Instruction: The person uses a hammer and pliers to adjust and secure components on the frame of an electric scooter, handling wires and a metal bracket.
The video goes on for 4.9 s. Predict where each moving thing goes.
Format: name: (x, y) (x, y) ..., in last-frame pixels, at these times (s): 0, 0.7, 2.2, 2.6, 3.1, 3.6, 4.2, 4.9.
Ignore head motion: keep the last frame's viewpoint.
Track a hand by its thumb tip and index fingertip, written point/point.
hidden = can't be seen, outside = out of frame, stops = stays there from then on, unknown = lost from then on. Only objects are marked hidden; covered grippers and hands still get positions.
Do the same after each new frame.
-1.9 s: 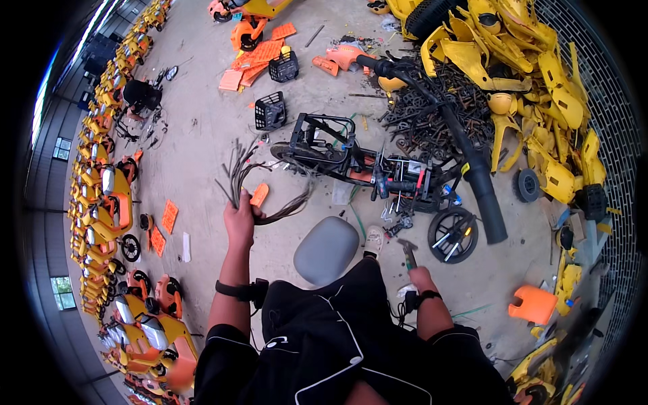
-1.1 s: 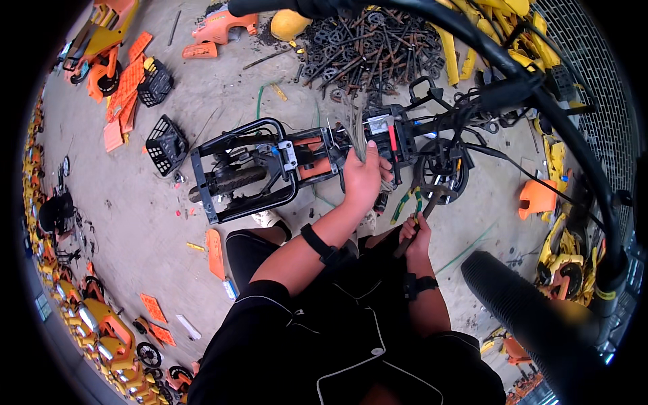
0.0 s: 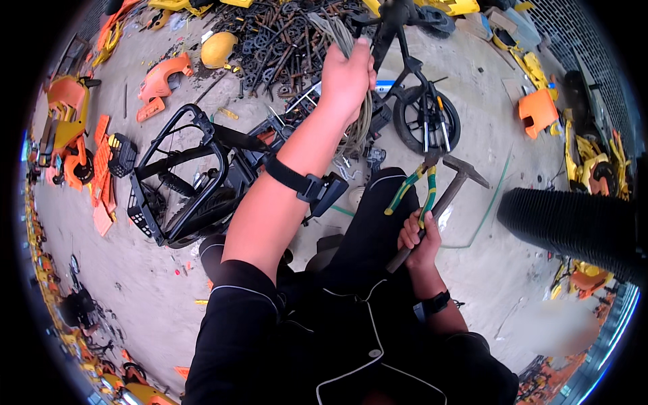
bundle of grey steel cables: (359, 96) (449, 86) (338, 100) stops
rusty metal hammer: (447, 197) (446, 199) (332, 186) (334, 156) (307, 175) (331, 179) (258, 101) (253, 81)
green and yellow pliers: (420, 180) (425, 185) (320, 191) (321, 156) (300, 181) (321, 179) (244, 114) (255, 86)
left hand: (367, 41)/(364, 51) (434, 11)/(438, 25) (237, 270)/(243, 254) (174, 232)/(163, 226) (194, 196)/(194, 197) (192, 192)/(193, 200) (186, 202)/(186, 207) (311, 117)/(307, 116)
right hand: (430, 212)/(417, 215) (435, 210)/(423, 213) (336, 205)/(334, 215) (333, 180)/(337, 184) (295, 188)/(305, 199) (316, 192)/(322, 208) (242, 121)/(248, 133) (246, 105)/(254, 116)

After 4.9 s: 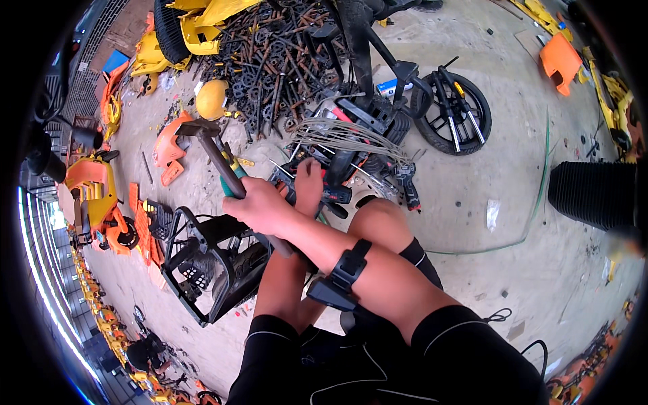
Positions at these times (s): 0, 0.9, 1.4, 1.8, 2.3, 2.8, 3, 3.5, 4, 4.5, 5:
rusty metal hammer: (225, 170) (231, 127) (281, 120) (289, 149) (205, 257) (165, 316) (154, 313) (66, 229) (104, 278) (238, 313) (219, 295)
green and yellow pliers: (230, 172) (218, 131) (283, 132) (296, 171) (300, 174) stops
single thin steel cable: (307, 162) (205, 163) (146, 345) (207, 335) (181, 347) (207, 338) (213, 326) (212, 297) (251, 287) (226, 321) (177, 313)
left hand: (316, 161)/(314, 159) (223, 179)/(227, 173) (149, 345)/(144, 330) (213, 343)/(210, 330) (183, 353)/(179, 337) (219, 339)/(220, 329) (229, 322)/(230, 310) (242, 311)/(246, 304) (274, 291)/(266, 285) (219, 324)/(227, 308) (185, 323)/(183, 313)
right hand: (225, 201)/(240, 204) (223, 167)/(231, 174) (280, 144)/(292, 150) (289, 161)/(308, 163) (221, 290)/(219, 284) (181, 338)/(186, 325) (175, 330)/(174, 321) (93, 244)/(93, 224) (141, 292)/(140, 277) (260, 329)/(258, 322) (245, 318)/(237, 304)

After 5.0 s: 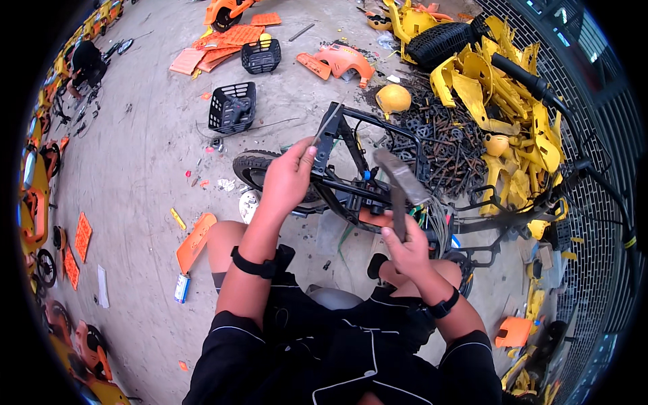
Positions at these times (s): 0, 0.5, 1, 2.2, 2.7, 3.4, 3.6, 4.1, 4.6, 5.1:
rusty metal hammer: (399, 200) (406, 167) (359, 153) (362, 156) (364, 160) (370, 152) (371, 146) (369, 148) (363, 148) (360, 159)
single thin steel cable: (319, 135) (315, 150) (302, 145) (306, 144) (303, 144) (306, 143) (306, 143) (311, 141) stops
left hand: (313, 149)/(313, 141) (304, 152)/(309, 146) (289, 142)/(291, 140) (290, 141)/(293, 137) (287, 142)/(290, 138) (291, 140)/(294, 137) (292, 138)/(294, 136) (297, 137)/(300, 134) stops
right hand: (383, 230)/(386, 217) (410, 202)/(415, 188) (372, 182)/(377, 173) (376, 183)/(379, 173) (374, 188)/(378, 179) (371, 184)/(377, 167) (375, 179)/(380, 162) (377, 179)/(381, 162) (373, 178)/(378, 160) (373, 187)/(377, 168)

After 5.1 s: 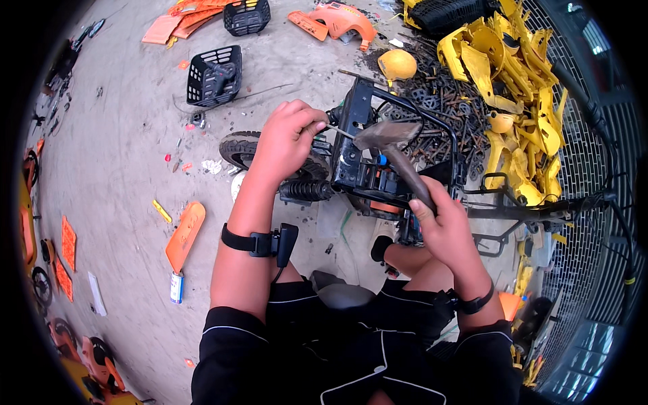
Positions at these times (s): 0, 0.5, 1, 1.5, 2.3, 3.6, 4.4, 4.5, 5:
rusty metal hammer: (401, 164) (419, 161) (449, 155) (412, 166) (427, 153) (404, 163) (421, 155) (430, 153) (408, 159)
single thin steel cable: (335, 129) (342, 132) (342, 136) (342, 138) (348, 142) (348, 141) stops
left hand: (319, 126)/(321, 123) (324, 128)/(326, 124) (323, 130)/(325, 128) (324, 130)/(326, 126) (331, 137)/(331, 132) (335, 139)/(336, 133) stops
right hand: (417, 203)/(422, 178) (421, 202)/(425, 175) (434, 201)/(444, 173) (417, 206)/(423, 178) (426, 197)/(432, 176) (416, 201)/(420, 179) (423, 198)/(425, 179) (426, 195)/(430, 175) (419, 194)/(423, 177)

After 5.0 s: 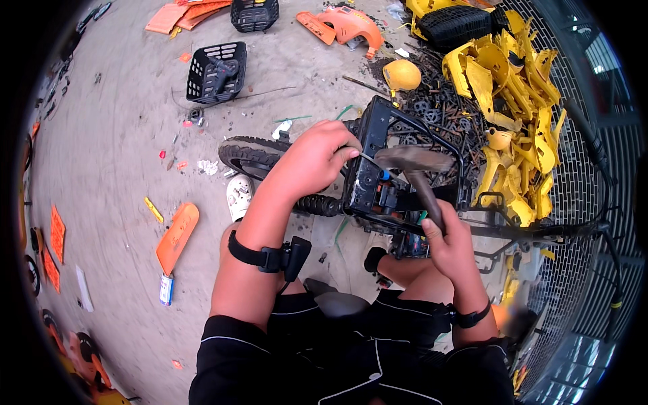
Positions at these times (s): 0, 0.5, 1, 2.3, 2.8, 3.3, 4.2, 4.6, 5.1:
rusty metal hammer: (421, 184) (488, 204) (536, 300) (419, 242) (438, 231) (445, 240) (511, 228) (446, 208) (454, 242)
single thin steel cable: (368, 158) (360, 152) (359, 159) (377, 176) (372, 179) (380, 174) (384, 178) (383, 192) (387, 193)
left hand: (353, 154)/(354, 148) (346, 151)/(345, 147) (356, 155)/(356, 151) (376, 174)/(376, 175) (374, 176)/(374, 176) (383, 176)/(380, 174) (380, 178)/(380, 177) (380, 186)/(383, 184) (378, 193)/(380, 191)
right hand: (430, 221)/(434, 203) (463, 240)/(465, 218) (501, 311)/(500, 295) (421, 259)/(420, 255) (431, 246)/(431, 242) (448, 256)/(446, 255) (512, 242)/(510, 232) (447, 215)/(446, 212) (461, 245)/(459, 241)

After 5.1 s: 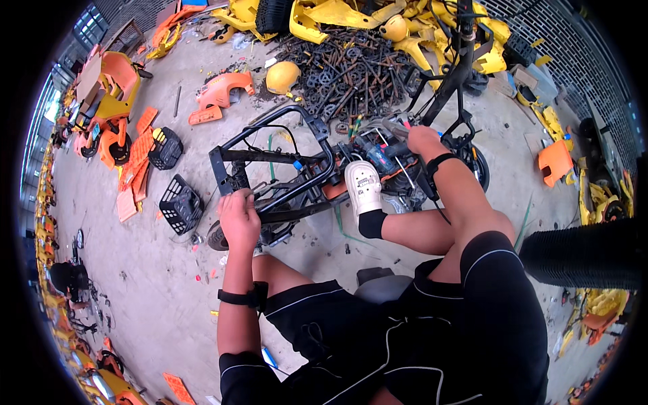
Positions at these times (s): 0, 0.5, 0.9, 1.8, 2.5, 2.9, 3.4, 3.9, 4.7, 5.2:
rusty metal hammer: (398, 148) (397, 113) (370, 101) (407, 153) (397, 157) stops
green and yellow pliers: (354, 129) (354, 129) (354, 129) (354, 129) (354, 129) (354, 129) (356, 134) (345, 117) (379, 75) (399, 116)
single thin steel cable: (255, 190) (258, 193) (262, 195) (252, 207) (260, 237) hidden hidden hidden (250, 220) (266, 216)
left hand: (249, 196)/(249, 194) (253, 197)/(254, 195) (256, 199)/(256, 197) (243, 208)/(243, 202) (241, 237)/(238, 228) (243, 224)/(239, 218) (249, 221)/(244, 220) (252, 218)/(245, 220) (235, 225)/(233, 215) (248, 225)/(246, 217)
right hand: (414, 142)/(413, 140) (416, 114)/(414, 109) (405, 94)/(401, 89) (404, 143)/(412, 138) (354, 121)/(356, 118) (349, 130)/(356, 131) (351, 135)/(355, 136) (342, 120)/(346, 123) (390, 86)/(393, 78) (408, 135)/(409, 126)

